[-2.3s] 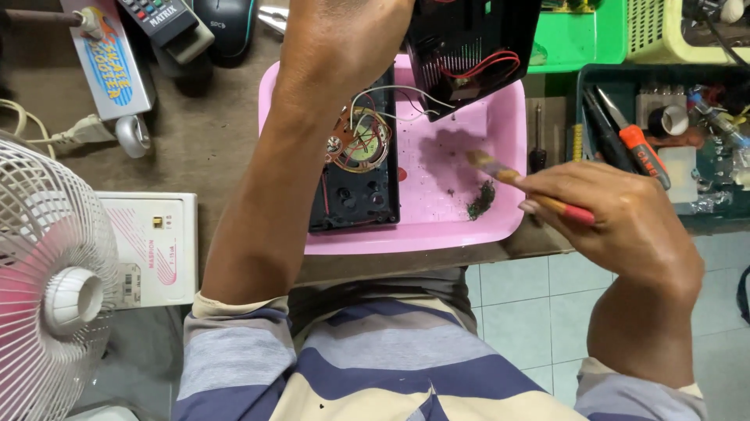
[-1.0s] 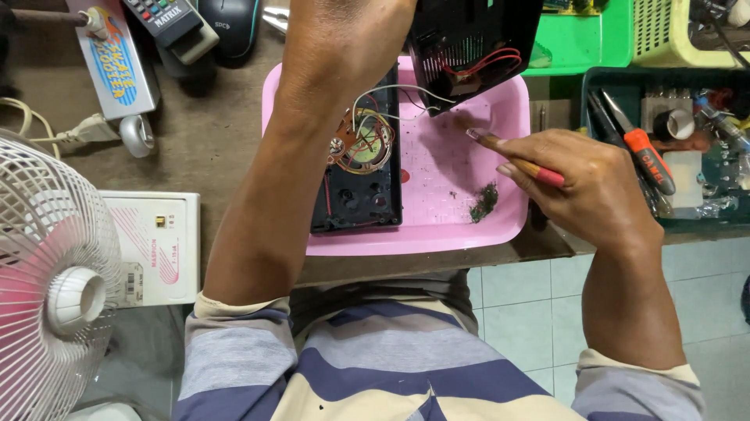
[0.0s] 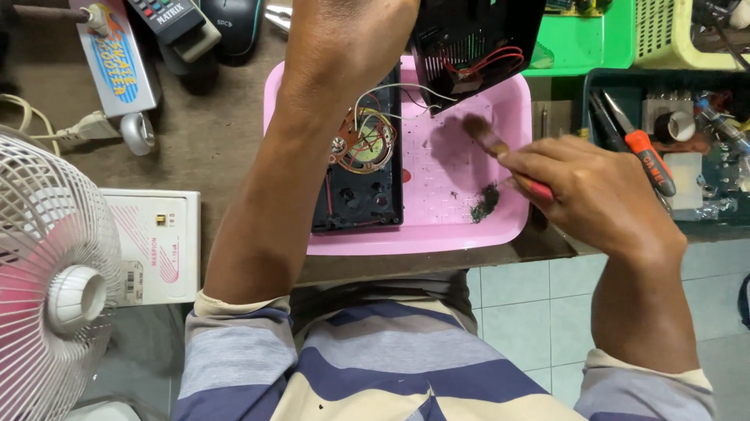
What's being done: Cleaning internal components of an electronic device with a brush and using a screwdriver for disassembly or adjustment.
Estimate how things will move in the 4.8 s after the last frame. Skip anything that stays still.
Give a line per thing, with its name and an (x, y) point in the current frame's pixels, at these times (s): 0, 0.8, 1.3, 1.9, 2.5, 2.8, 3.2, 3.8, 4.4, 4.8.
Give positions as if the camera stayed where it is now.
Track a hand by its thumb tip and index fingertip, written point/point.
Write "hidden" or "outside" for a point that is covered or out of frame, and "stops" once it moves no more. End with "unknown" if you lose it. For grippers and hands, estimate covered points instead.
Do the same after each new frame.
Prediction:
wooden paintbrush with red tip: (509, 159) (529, 225) (502, 207) (506, 212) (537, 210) (520, 197) (560, 209) (582, 227) (589, 232) (587, 230)
black rear casing with red wires: hidden hidden hidden hidden hidden hidden hidden (491, 98) (477, 89) (473, 86)
right hand: (520, 181)/(505, 162) (549, 242)/(521, 222) (509, 230)/(494, 208) (520, 242)/(503, 217) (542, 229)/(518, 200) (530, 212)/(508, 188) (561, 232)/(554, 204) (584, 243)/(584, 219) (593, 247)/(595, 221) (591, 242)/(594, 219)

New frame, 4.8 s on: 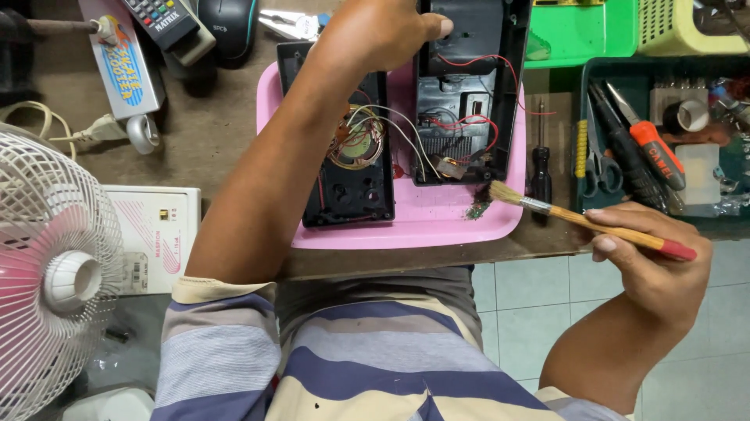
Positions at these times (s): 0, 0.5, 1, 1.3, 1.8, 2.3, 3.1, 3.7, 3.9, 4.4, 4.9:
wooden paintbrush with red tip: (591, 222) (532, 191) (479, 170) (482, 166) (503, 169) (575, 198) (567, 168) (564, 174) (586, 171) (519, 147) (492, 160)
left hand: (445, 25)/(406, 34) (419, 121)/(408, 56) (403, 328)/(414, 303) (379, 312)/(387, 291) (327, 288)/(334, 273) (305, 280)/(311, 266) (364, 321)/(359, 308) (468, 157)/(469, 161) (459, 157)/(464, 160) (450, 134)/(457, 137) (452, 132)/(454, 130)
right hand: (594, 235)/(598, 211) (534, 206)/(539, 181) (468, 180)/(468, 161) (474, 166)/(472, 156) (498, 169)/(501, 160) (568, 192)/(572, 186) (564, 162)/(567, 159) (555, 175)/(557, 165) (578, 175)/(582, 161) (510, 164)/(499, 151) (487, 174)/(486, 167)

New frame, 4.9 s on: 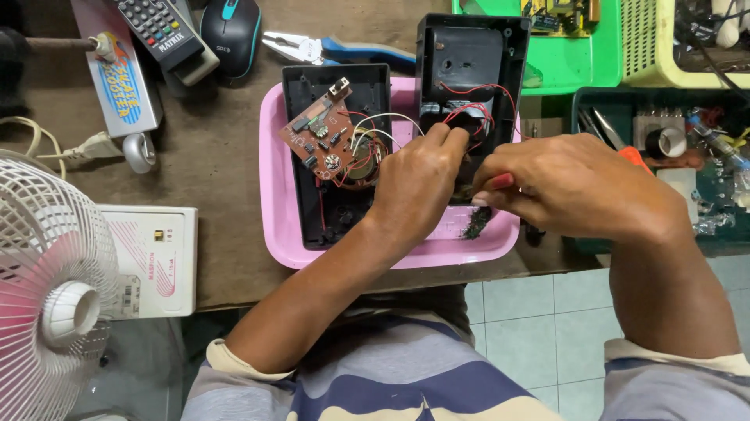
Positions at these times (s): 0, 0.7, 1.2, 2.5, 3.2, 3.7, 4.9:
wooden paintbrush with red tip: (490, 187) (478, 163) (492, 149) (575, 202) (546, 169) (531, 158) (530, 158)
left hand: (449, 158)/(452, 156) (449, 157)/(451, 154) (444, 154)/(452, 151) (449, 182)/(449, 177) (281, 217)/(285, 232) (271, 178)/(272, 191) (329, 179)/(272, 114)
right hand: (486, 201)/(484, 193) (462, 179)/(496, 181) (476, 155)/(501, 167) (609, 179)/(584, 192) (562, 164)/(553, 160) (563, 148)/(544, 145) (596, 158)/(584, 177)

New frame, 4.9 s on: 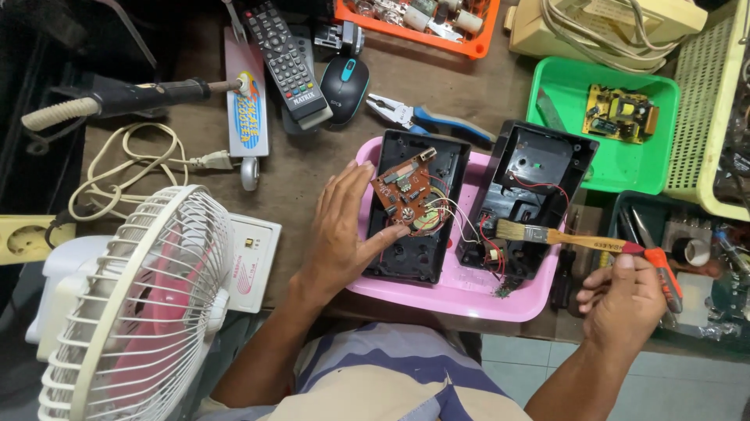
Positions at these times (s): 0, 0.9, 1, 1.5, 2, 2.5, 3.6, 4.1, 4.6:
wooden paintbrush with red tip: (568, 239) (567, 242) (567, 241) (572, 226) (546, 226) (547, 235) (534, 229) stops
left hand: (404, 231)/(371, 170) (404, 228)/(376, 171) (404, 228)/(376, 172) (404, 228)/(377, 172) (403, 230)/(378, 174) (450, 344)/(425, 316) (377, 210)/(367, 212) (384, 191)/(379, 174) (390, 193)/(391, 181)
right hand: (627, 255)/(613, 267) (616, 245)/(601, 253) (615, 245)/(601, 253) (618, 242)/(603, 244) (586, 241)/(588, 233) (587, 247)/(585, 238) (603, 253)/(600, 252) (599, 253)/(596, 252) (596, 254)/(594, 252)

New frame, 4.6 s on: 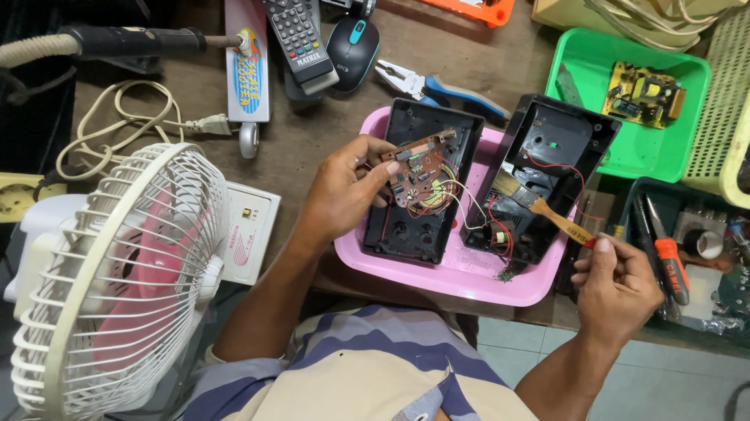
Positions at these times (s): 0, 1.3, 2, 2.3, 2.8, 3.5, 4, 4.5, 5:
brown circuit board: (417, 168) (436, 166) (508, 189) (516, 191) (514, 178) (486, 171) (445, 161) (431, 176) (420, 161)
left hand: (395, 166)/(397, 154) (400, 164)/(405, 148) (462, 174)/(480, 163) (482, 174)/(508, 164) (466, 170)/(472, 138) (449, 177)/(454, 158) (429, 186)/(422, 174) (421, 207)/(411, 199) (416, 194)/(408, 183)
right hand: (606, 241)/(603, 239) (471, 243)/(485, 201) (544, 216)/(575, 177) (535, 225)/(554, 189) (561, 213)/(554, 197) (513, 209)/(532, 168) (477, 219)/(492, 184) (497, 212)/(502, 192) (594, 230)/(600, 218)

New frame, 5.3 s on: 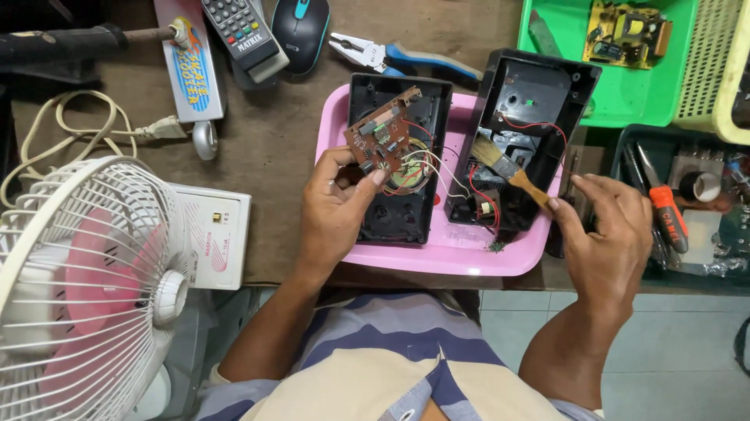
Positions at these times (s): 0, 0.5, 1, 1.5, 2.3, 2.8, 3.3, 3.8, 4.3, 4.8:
wooden paintbrush with red tip: (526, 185) (514, 185) (593, 191) (599, 157) (581, 151) stops
black-handled screwdriver: (564, 209) (564, 209) (564, 209) (564, 209) (564, 209) (566, 210) (602, 231) (597, 279) (607, 239) (536, 206)
left hand: (380, 174)/(369, 159) (378, 178)/(369, 159) (358, 183)/(342, 177) (293, 198)/(298, 196) (317, 203)/(312, 191) (357, 199)/(355, 191) (463, 261)/(463, 251) (506, 239)/(518, 244) (486, 230)/(483, 189) (476, 230)/(473, 192)
right hand: (556, 197)/(576, 178) (525, 222)/(548, 204) (593, 217)/(610, 209) (600, 186)/(609, 184) (559, 232)/(570, 227) (572, 239)/(574, 227) (638, 252)/(632, 238) (629, 291)/(659, 271) (623, 251)/(668, 254) (532, 220)/(568, 211)

